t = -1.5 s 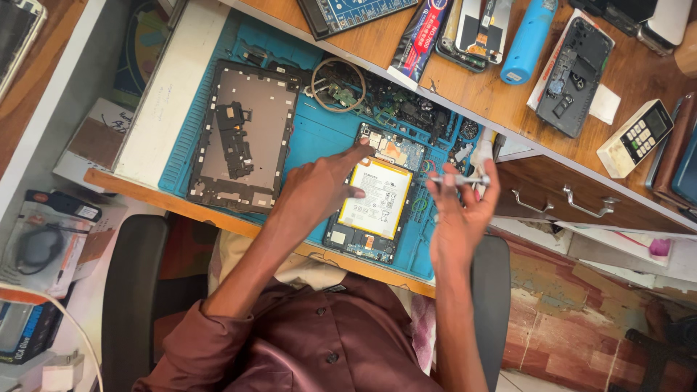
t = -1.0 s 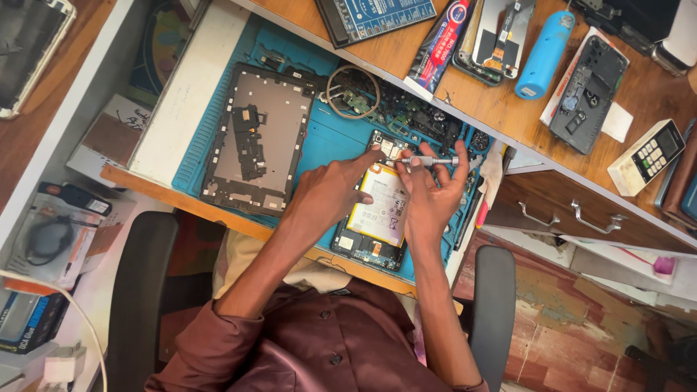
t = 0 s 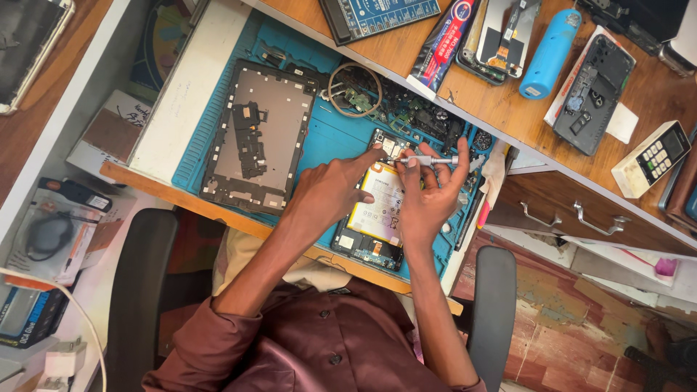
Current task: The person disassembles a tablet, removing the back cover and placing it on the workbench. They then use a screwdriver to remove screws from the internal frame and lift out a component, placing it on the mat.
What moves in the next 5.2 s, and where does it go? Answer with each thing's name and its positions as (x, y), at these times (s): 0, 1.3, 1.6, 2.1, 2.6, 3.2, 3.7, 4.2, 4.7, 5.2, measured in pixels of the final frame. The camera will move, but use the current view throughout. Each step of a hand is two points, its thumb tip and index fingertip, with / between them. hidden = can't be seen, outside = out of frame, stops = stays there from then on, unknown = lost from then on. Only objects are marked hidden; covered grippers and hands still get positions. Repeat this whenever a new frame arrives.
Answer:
silver precision screwdriver: (425, 160) (402, 157) (398, 155) (400, 152) (399, 154) (489, 197) (471, 186) (462, 178) (412, 152) (412, 152)
left hand: (373, 201)/(381, 151) (371, 200)/(379, 151) (370, 198)/(378, 156) (368, 199)/(378, 158) (376, 182)/(376, 148) (378, 181)/(378, 152) (378, 183)/(378, 153) (376, 181)/(367, 140) stops
right hand: (412, 161)/(461, 139) (414, 167)/(411, 128) (403, 163)/(404, 127) (408, 162)/(408, 126) (404, 162)/(409, 127) (480, 199)/(535, 183) (464, 191)/(510, 168) (451, 178)/(493, 159) (399, 150)/(441, 131) (400, 154)/(444, 133)

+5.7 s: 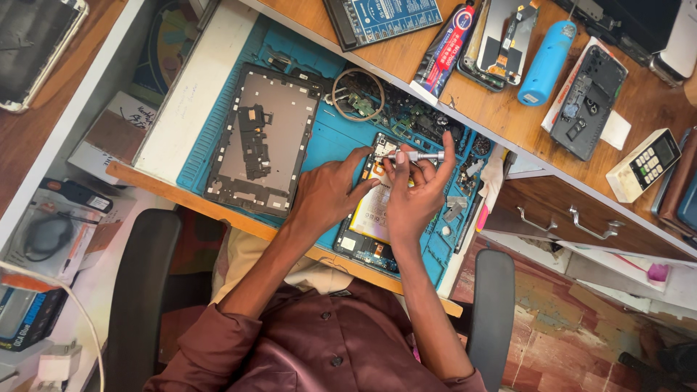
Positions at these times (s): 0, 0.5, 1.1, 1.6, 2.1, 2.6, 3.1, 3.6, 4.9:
silver precision screwdriver: (412, 156) (386, 154) (388, 150) (381, 152) (386, 151) (387, 151) (481, 204) (473, 199) (464, 198)
left hand: (376, 184)/(367, 148) (376, 183)/(366, 148) (374, 185)/(365, 149) (366, 173)/(365, 148) stops
right hand: (399, 155)/(445, 133) (383, 161)/(397, 126) (383, 156)/(399, 119) (396, 160)/(385, 119) (377, 156)/(393, 117) (392, 161)/(400, 120) (473, 205)/(526, 193) (467, 200)/(518, 187) (459, 201)/(509, 185)

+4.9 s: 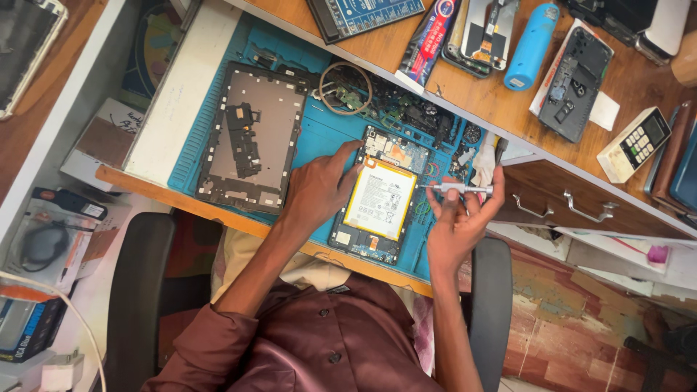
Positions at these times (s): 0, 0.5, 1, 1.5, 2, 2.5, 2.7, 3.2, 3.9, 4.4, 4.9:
silver precision screwdriver: (457, 187) (472, 190) (453, 187) (470, 188) (461, 195) (456, 194) (457, 195) (433, 150) (424, 139) stops
right hand: (452, 191)/(501, 172) (464, 194)/(513, 175) (447, 190)/(493, 169) (462, 189)/(509, 172) (453, 195)/(498, 173) (449, 195)/(492, 172) (450, 195)/(494, 173) (426, 147)/(465, 130) (417, 131)/(454, 118) stops

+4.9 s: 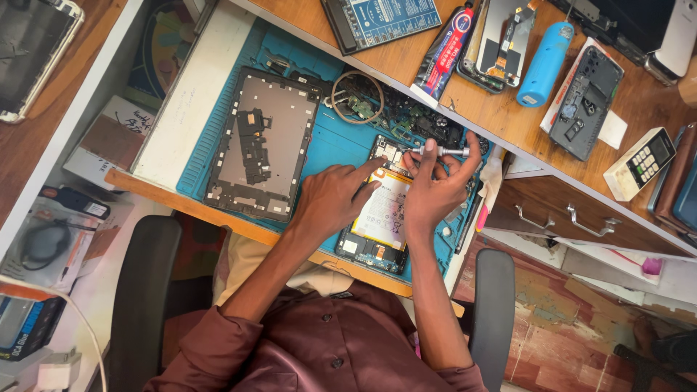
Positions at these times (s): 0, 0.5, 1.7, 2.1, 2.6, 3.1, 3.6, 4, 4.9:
silver precision screwdriver: (437, 150) (434, 155) (431, 154) (444, 155) (443, 161) (440, 155) (440, 155) (439, 155) (420, 144)
left hand: (377, 187)/(382, 155) (391, 168)/(392, 142) (390, 161)/(391, 149) (392, 171)/(384, 143) (391, 183)/(380, 140) (391, 183)/(381, 146) (391, 182)/(380, 148) (391, 183)/(380, 149) (388, 181)/(385, 156)
right hand: (430, 144)/(467, 130) (432, 148)/(463, 136) (429, 147)/(457, 132) (438, 154)/(472, 142) (433, 159)/(471, 147) (425, 155)/(472, 139) (423, 155)/(472, 139) (421, 155)/(474, 136) (419, 150)/(432, 117)

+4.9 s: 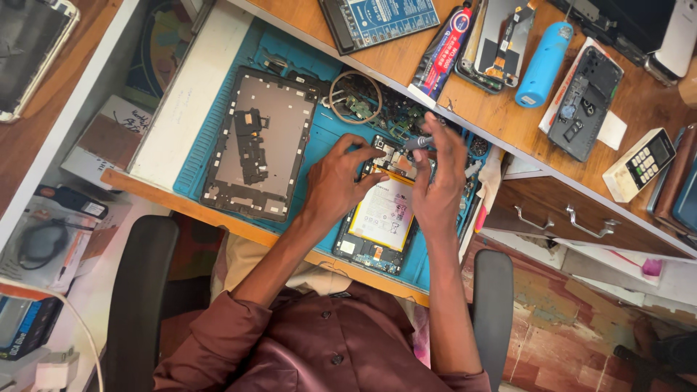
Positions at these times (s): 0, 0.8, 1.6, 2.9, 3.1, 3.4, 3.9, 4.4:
silver precision screwdriver: (417, 143) (419, 138) (417, 139) (412, 141) (414, 140) (415, 139) (459, 155) (475, 209)
right hand: (416, 149)/(429, 115) (408, 141)/(427, 109) (408, 144)/(431, 109) (419, 149)/(425, 110) (409, 143)/(426, 112) (412, 148)/(425, 109) (443, 156)/(495, 135) (463, 208)/(512, 193)

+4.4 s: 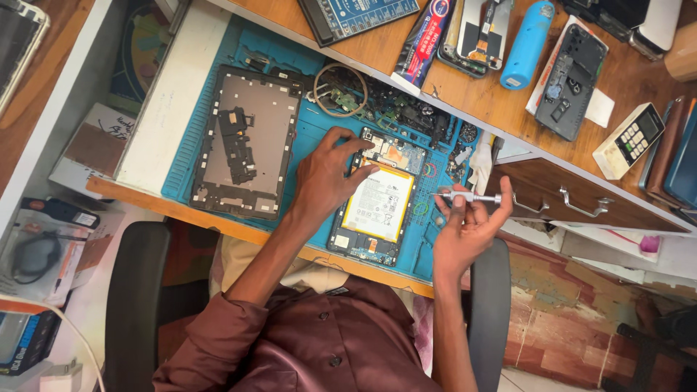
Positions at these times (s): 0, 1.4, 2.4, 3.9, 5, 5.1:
silver precision screwdriver: (468, 196) (430, 151) (408, 143) (385, 140) stops
left hand: (378, 171)/(370, 146) (378, 177)/(367, 138) (375, 177)/(360, 134) (376, 173)/(364, 144) stops
right hand: (456, 195)/(504, 178) (419, 152)/(462, 135) (395, 143)/(440, 121) (384, 146)/(397, 108) (391, 151)/(384, 109) (394, 150)/(383, 111)

